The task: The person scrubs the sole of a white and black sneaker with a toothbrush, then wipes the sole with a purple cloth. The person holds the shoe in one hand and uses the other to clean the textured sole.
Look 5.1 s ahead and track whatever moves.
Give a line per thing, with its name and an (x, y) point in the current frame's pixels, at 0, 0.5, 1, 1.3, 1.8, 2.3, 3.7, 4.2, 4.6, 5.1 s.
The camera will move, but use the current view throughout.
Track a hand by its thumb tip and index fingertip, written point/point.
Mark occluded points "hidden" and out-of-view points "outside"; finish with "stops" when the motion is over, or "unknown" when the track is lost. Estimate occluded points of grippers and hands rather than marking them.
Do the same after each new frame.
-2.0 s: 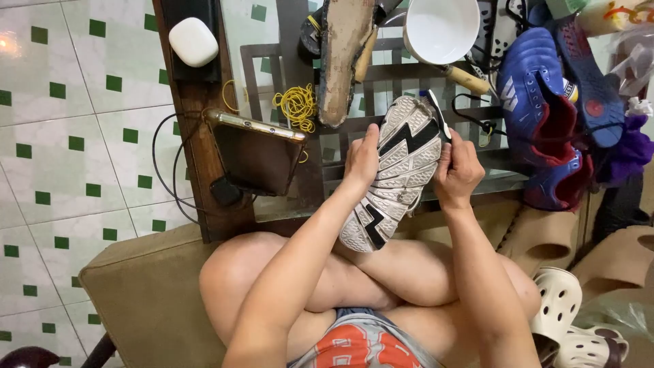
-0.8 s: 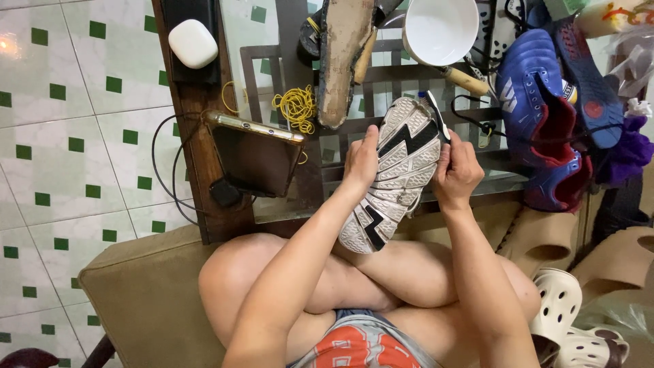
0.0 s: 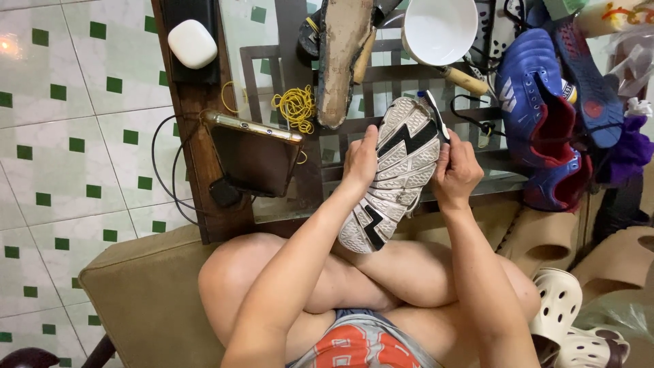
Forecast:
white and black sneaker: (399, 172) (398, 172) (398, 173) (398, 172) (398, 173) (396, 171) (387, 159) stops
toothbrush: (441, 126) (442, 126) (442, 126) (442, 125) (442, 126) (440, 165) (463, 167) (415, 183) (416, 177) (411, 176)
left hand: (374, 125)/(380, 147) (373, 125)/(378, 144) (374, 125)/(380, 147) (375, 127)/(381, 148) (376, 125)/(381, 148) (379, 126)/(382, 139) (355, 119)/(364, 121) (357, 117)/(369, 125) stops
right hand: (447, 145)/(447, 129) (447, 146)/(447, 130) (447, 146)/(447, 130) (447, 146)/(447, 130) (447, 145)/(447, 130) (454, 187)/(448, 170) (491, 180)/(477, 166) (440, 183)/(433, 179) (444, 177)/(435, 173) (442, 174)/(431, 172)

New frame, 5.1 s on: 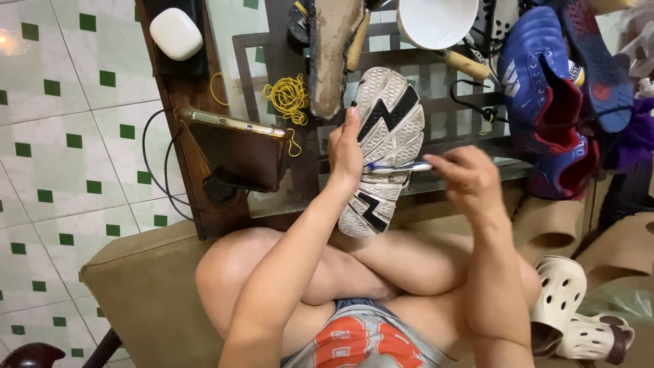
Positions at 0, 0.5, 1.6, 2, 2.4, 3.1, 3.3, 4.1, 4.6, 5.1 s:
toothbrush: (409, 168) (405, 167) (407, 163) (464, 126) (450, 130) (451, 129) (450, 130) (426, 148) (400, 161) (427, 132)
right hand: (440, 165)/(429, 163) (431, 173)/(423, 168) (432, 174)/(423, 167) (477, 148)/(476, 134) (463, 151)/(461, 138) (464, 151)/(462, 138) (463, 151)/(463, 138) (445, 170)/(441, 156) (425, 174)/(418, 164) (450, 154)/(444, 140)

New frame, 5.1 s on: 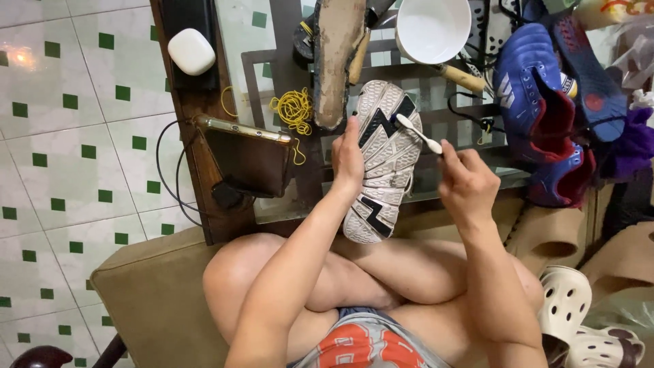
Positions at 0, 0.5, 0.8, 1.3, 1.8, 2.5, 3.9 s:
toothbrush: (426, 140) (413, 163) (407, 170) (425, 153) (433, 149) (469, 49) (434, 148)
left hand: (354, 121)/(363, 129) (372, 113)/(375, 123) (369, 120)/(371, 131) (376, 115)/(377, 127) (370, 120)/(370, 130) (357, 117)/(371, 132) (361, 115)/(367, 120)
right hand: (449, 161)/(443, 147) (444, 178)/(432, 169) (436, 184)/(426, 175) (454, 181)/(443, 160) (453, 175)/(448, 160) (491, 74)/(487, 77) (446, 169)/(447, 165)

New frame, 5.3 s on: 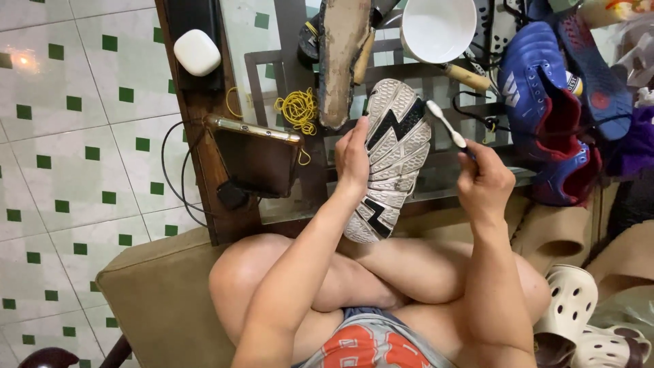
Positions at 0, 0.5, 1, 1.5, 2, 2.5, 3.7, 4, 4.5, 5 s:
white and black sneaker: (392, 160) (394, 161) (394, 161) (397, 164) (399, 165) stops
toothbrush: (454, 134) (449, 134) (434, 144) (422, 154) (465, 131) (441, 146) (425, 154) (426, 153) (450, 135) (427, 167)
left hand: (366, 118)/(372, 124) (370, 118)/(375, 124) (371, 117)/(375, 122) (379, 121)/(385, 125) (382, 121)/(385, 128) (381, 128)/(383, 134) (377, 146)/(385, 158) (377, 148)/(385, 159) (380, 149)/(384, 160) (374, 145)/(382, 154)
right hand: (465, 153)/(465, 144) (461, 152)/(459, 146) (450, 160)/(449, 156) (445, 165)/(440, 164) (473, 153)/(477, 145) (455, 162)/(456, 156) (440, 166)/(438, 164) (444, 164)/(441, 160) (464, 154)/(463, 154) (440, 181)/(438, 178)

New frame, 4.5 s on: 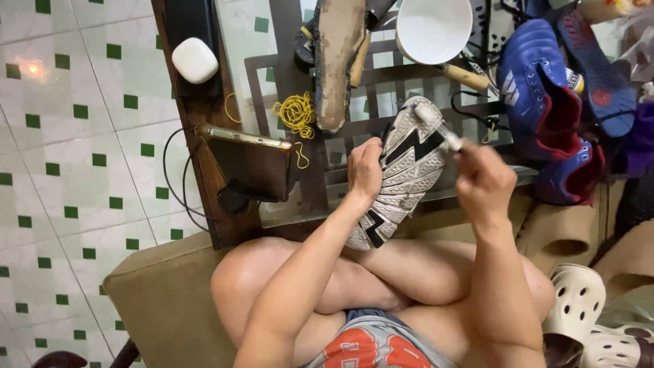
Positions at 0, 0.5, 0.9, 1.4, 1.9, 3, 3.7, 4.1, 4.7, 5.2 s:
white and black sneaker: (403, 173) (400, 169) (398, 170) (399, 169) (393, 166) (386, 162) stops
toothbrush: (447, 136) (425, 168) (440, 151) (471, 128) (425, 174) (434, 161) (404, 174) (415, 167) (401, 173) (444, 165)
left hand: (377, 151)/(382, 162) (371, 148)/(379, 156) (368, 147)/(376, 156) (368, 147)/(374, 157) (361, 145)/(370, 153) (354, 142)/(366, 150) (355, 141)/(367, 146) (356, 142)/(370, 145) (357, 141)/(370, 144) (352, 141)/(365, 144)
right hand: (461, 154)/(460, 155) (438, 182)/(436, 179) (458, 169)/(449, 167) (483, 146)/(483, 141) (450, 183)/(440, 178) (449, 176)/(449, 173) (421, 189)/(418, 183) (431, 181)/(429, 183) (420, 187)/(418, 182) (454, 186)/(453, 179)

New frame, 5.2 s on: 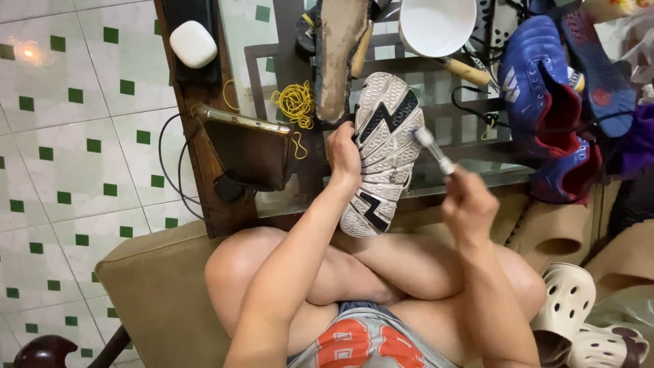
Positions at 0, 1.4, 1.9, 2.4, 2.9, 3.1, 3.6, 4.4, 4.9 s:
toothbrush: (441, 159) (447, 145) (444, 145) (447, 143) (436, 146) (464, 129) (460, 127) (440, 129) (440, 129)
right hand: (451, 181)/(450, 174) (454, 163)/(455, 157) (451, 165)/(453, 157) (458, 160)/(459, 154) (447, 162)/(447, 156) (468, 151)/(471, 142) (463, 148)/(465, 139) (444, 149)/(445, 142) (444, 149)/(444, 142)

